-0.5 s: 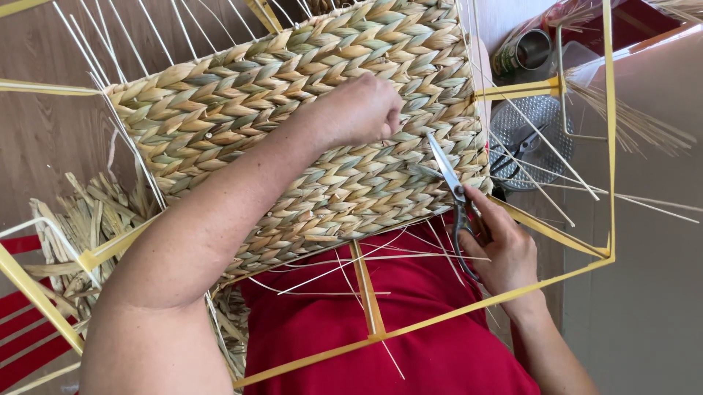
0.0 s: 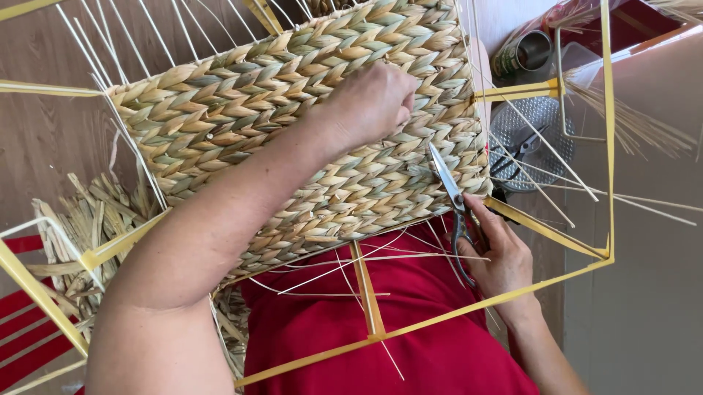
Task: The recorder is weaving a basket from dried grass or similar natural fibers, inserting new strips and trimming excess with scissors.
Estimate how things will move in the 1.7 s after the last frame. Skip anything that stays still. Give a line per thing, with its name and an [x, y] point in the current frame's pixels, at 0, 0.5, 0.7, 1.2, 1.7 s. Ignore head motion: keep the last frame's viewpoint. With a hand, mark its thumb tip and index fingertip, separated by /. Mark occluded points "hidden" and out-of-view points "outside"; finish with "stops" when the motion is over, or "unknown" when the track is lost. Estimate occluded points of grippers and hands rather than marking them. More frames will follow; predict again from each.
metal scissors with dark handles: [458, 202] [410, 140] [389, 120] [377, 116] [368, 111]
woven grass basket on yellow wire frame: [313, 148] [320, 143] [326, 142] [321, 147] [320, 148]
left hand: [401, 107]/[400, 112] [340, 45]/[340, 37] [347, 44]/[341, 28] [334, 35]/[335, 34] [338, 23]/[340, 22]
right hand: [460, 242]/[470, 197] [414, 182]/[420, 131] [396, 163]/[397, 107] [385, 156]/[385, 103] [376, 146]/[374, 98]

